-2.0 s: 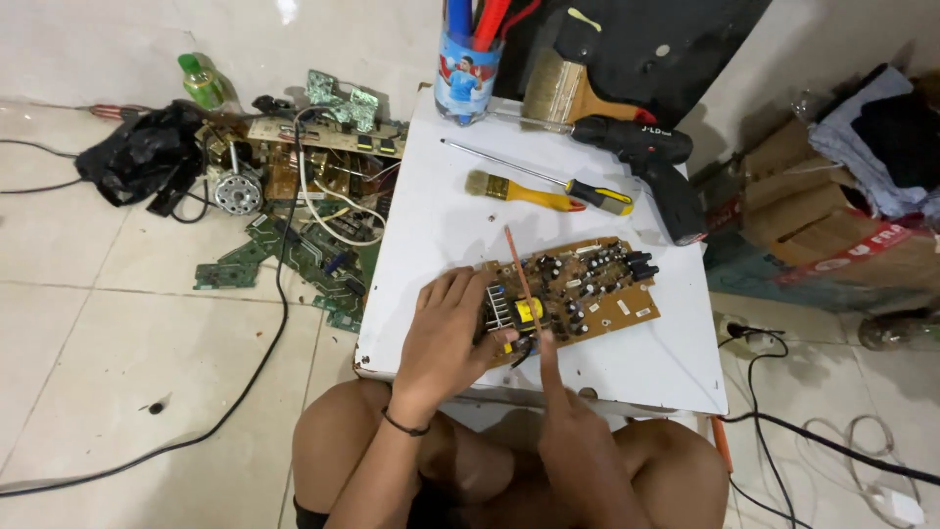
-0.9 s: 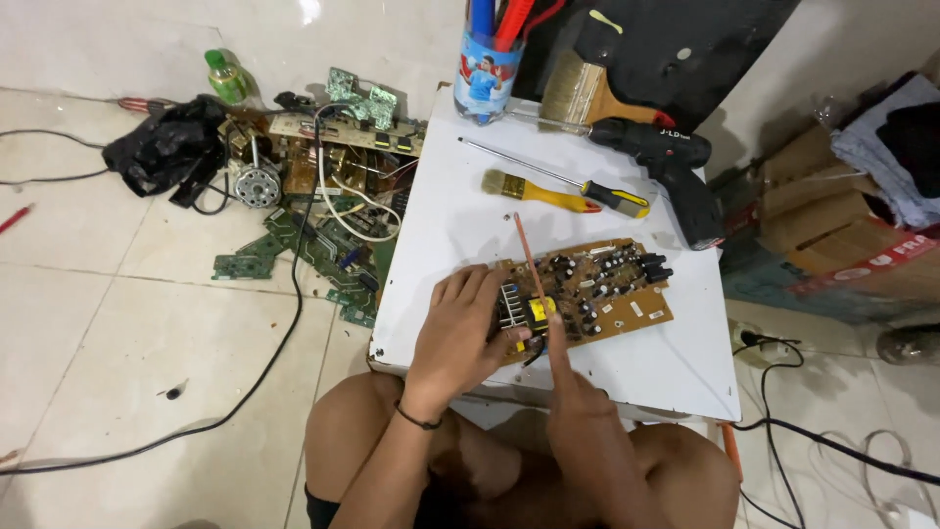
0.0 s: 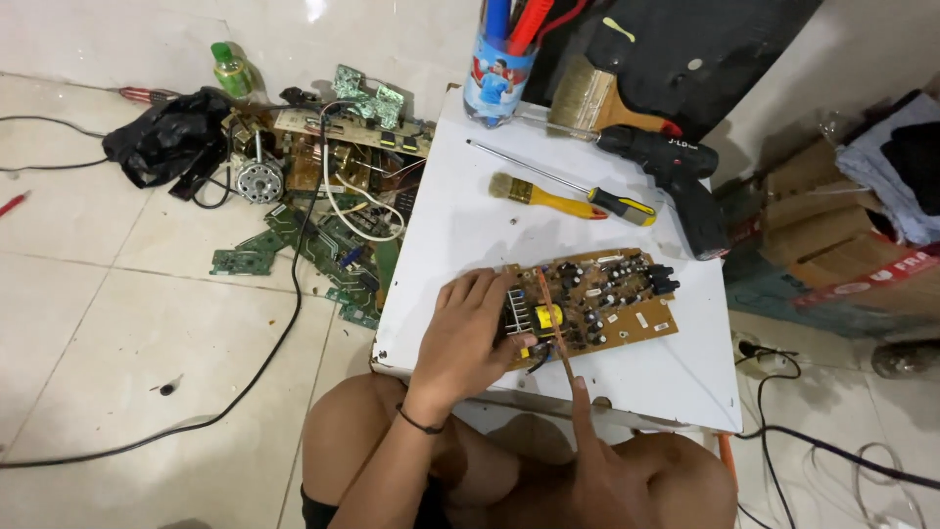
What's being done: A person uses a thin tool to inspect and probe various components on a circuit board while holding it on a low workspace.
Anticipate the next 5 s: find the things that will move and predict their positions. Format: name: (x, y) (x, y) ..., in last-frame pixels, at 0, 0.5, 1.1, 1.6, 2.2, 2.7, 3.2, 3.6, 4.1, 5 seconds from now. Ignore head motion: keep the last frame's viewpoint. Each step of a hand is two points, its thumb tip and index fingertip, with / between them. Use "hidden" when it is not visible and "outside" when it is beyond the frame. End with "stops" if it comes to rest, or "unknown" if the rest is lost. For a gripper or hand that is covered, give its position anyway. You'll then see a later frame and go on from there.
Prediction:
brown circuit board: (573, 309) (563, 306) (558, 301) (551, 295) (549, 274) (547, 265) (554, 269) stops
orange hacksaw blade: (566, 360) (568, 354) (575, 364) (611, 355) (629, 295) (647, 306) (636, 293) (634, 295) (632, 302) (628, 301)
left hand: (530, 341)/(512, 274) (534, 342)/(514, 275) (524, 339)/(512, 273) (522, 334)/(499, 273) (525, 322)/(495, 259) (529, 312)/(497, 259) (530, 318)/(500, 260) (531, 319)/(503, 258) (527, 319)/(501, 257) (525, 315)/(495, 260)
right hand: (572, 449)/(581, 387) (585, 428)/(569, 350) (604, 428)/(604, 432) (630, 446)/(629, 383) (635, 333)/(618, 310) (652, 358)/(633, 344) (644, 340)/(625, 320) (637, 328)/(621, 306) stops

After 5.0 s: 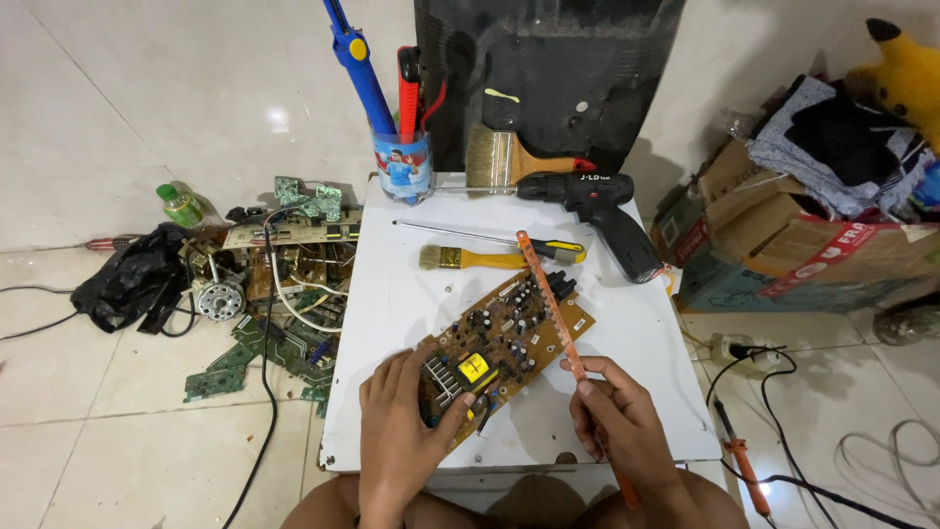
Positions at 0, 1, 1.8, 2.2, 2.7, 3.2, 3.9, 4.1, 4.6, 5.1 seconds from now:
orange hacksaw blade: (574, 361) (575, 358) (571, 362) (571, 365) (570, 367) (571, 369) (571, 368) (573, 361) (596, 388) (633, 392)
right hand: (585, 383)/(563, 367) (587, 386)/(565, 367) (583, 393)/(561, 379) (584, 393)/(562, 379) (583, 395)/(561, 382) (581, 394)/(561, 383) (583, 393)/(562, 380) (584, 393)/(565, 369) (608, 390)/(586, 359) (642, 405)/(640, 394)

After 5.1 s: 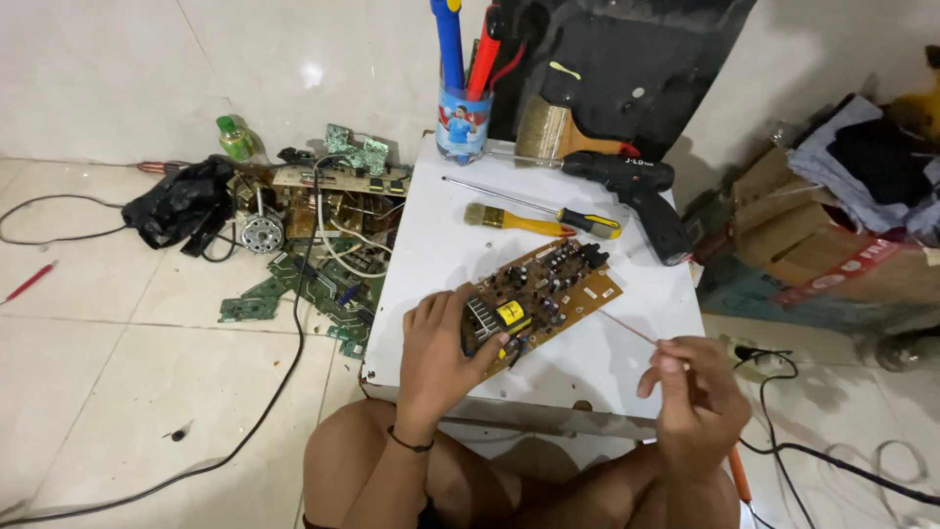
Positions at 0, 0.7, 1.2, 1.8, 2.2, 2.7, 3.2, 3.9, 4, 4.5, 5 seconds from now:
brown circuit board: (527, 304) (531, 307) (524, 303) (521, 305) (526, 310) (527, 309) (524, 313) (522, 319) (522, 317) (543, 312) (557, 305)
orange hacksaw blade: (658, 347) (676, 239) (619, 287) (538, 353) (509, 314) (525, 333) (547, 378) (505, 291) (498, 283) (477, 246) (475, 225)
left hand: (503, 339)/(471, 286) (507, 343)/(476, 292) (498, 341)/(470, 286) (500, 345)/(475, 291) (499, 349)/(477, 293) (503, 349)/(479, 291) (499, 350)/(473, 290) (502, 357)/(487, 300) (502, 357)/(489, 297) (495, 358)/(481, 294) (501, 352)/(481, 296)
right hand: (664, 360)/(664, 349) (647, 264)/(640, 252) (607, 357)/(598, 328) (569, 424)/(553, 373) (539, 380)/(521, 327) (552, 414)/(540, 362) (605, 450)/(568, 411) (527, 343)/(513, 294) (520, 322)/(504, 281) (498, 290)/(487, 255) (496, 265)/(481, 226)

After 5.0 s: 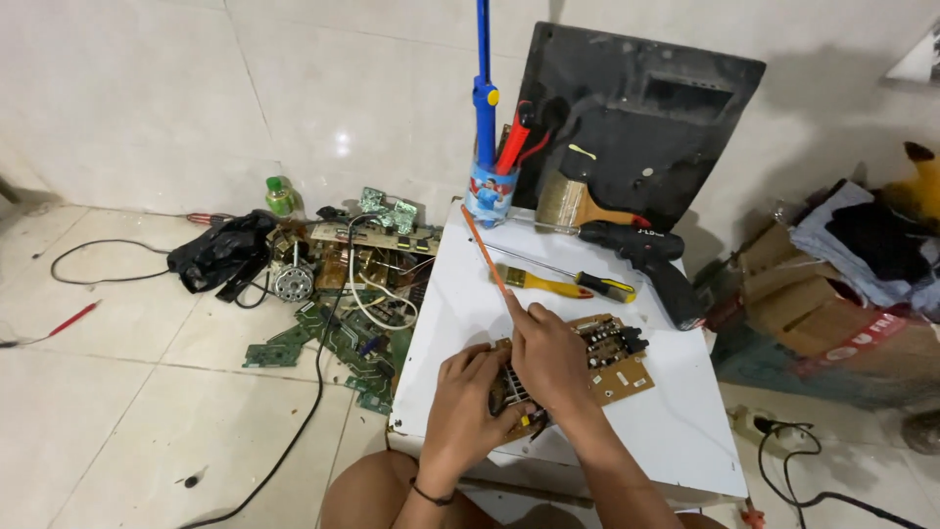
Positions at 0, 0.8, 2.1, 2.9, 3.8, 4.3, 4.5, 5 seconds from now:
brown circuit board: (582, 367) (562, 367) (563, 377) (566, 380) stops
orange hacksaw blade: (504, 289) (521, 335) (544, 383) (545, 382) (548, 395) (550, 412) (545, 390) (554, 409)
right hand: (523, 327)/(510, 290) (548, 395)/(534, 348) (588, 503)/(571, 439) (566, 497)/(563, 434) (576, 515)/(574, 439) outside/(577, 447) (585, 522)/(569, 438) outside/(580, 450)

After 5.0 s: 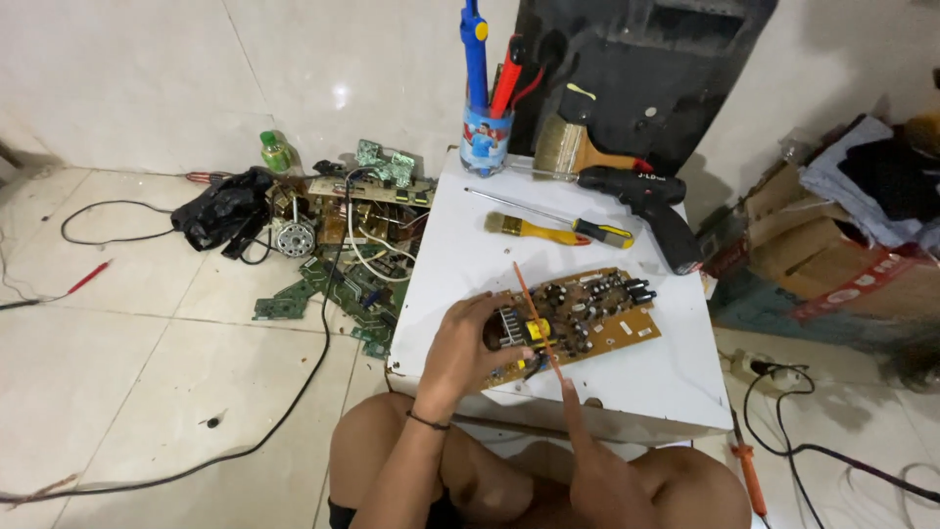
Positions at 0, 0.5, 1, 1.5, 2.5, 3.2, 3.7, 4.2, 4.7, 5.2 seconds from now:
orange hacksaw blade: (549, 350) (551, 353) (547, 346) (543, 326) (537, 327) (528, 322) (528, 317) (540, 333) (556, 353) (543, 340)
right hand: (583, 461)/(575, 387) (582, 440)/(582, 428) (581, 443)/(574, 433) (578, 433)/(570, 424) (563, 416)/(563, 402) (549, 410)/(554, 365) (553, 416)/(554, 390) (570, 428)/(566, 411) (589, 462)/(576, 450) (572, 441)/(569, 436)

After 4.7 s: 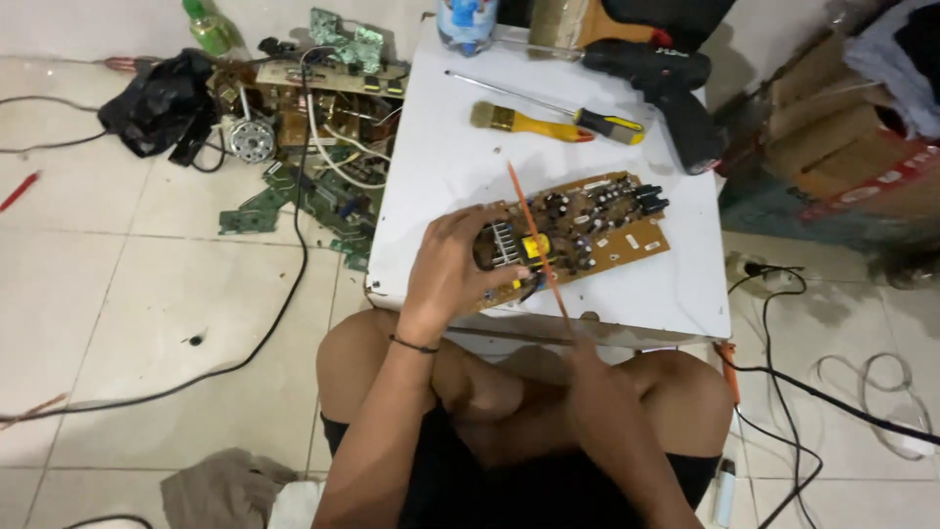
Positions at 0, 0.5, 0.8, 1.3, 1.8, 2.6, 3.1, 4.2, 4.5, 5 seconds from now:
brown circuit board: (560, 238) (551, 239) (554, 245) (554, 245) (544, 230) (547, 223) (542, 224) (549, 227) stops
orange hacksaw blade: (546, 264) (532, 251) (534, 255) (697, 173) (706, 177) (708, 235) (643, 145) (622, 161) (622, 162) (642, 145)
left hand: (521, 282)/(497, 217) (515, 282)/(496, 221) (517, 288)/(497, 227) (518, 285)/(498, 221) (515, 268)/(494, 207) (518, 258)/(495, 202) (508, 272)/(485, 207) (652, 310)/(655, 279) (667, 312)/(660, 263) (661, 318)/(668, 295)
right hand: (578, 374)/(565, 362) (561, 355)/(558, 349) (552, 354)/(560, 353) (661, 267)/(642, 276) (671, 246)/(653, 248) (681, 268)/(661, 271) (620, 240)/(612, 225) (603, 219)/(625, 202) (606, 217)/(621, 202) (627, 217)/(632, 201)

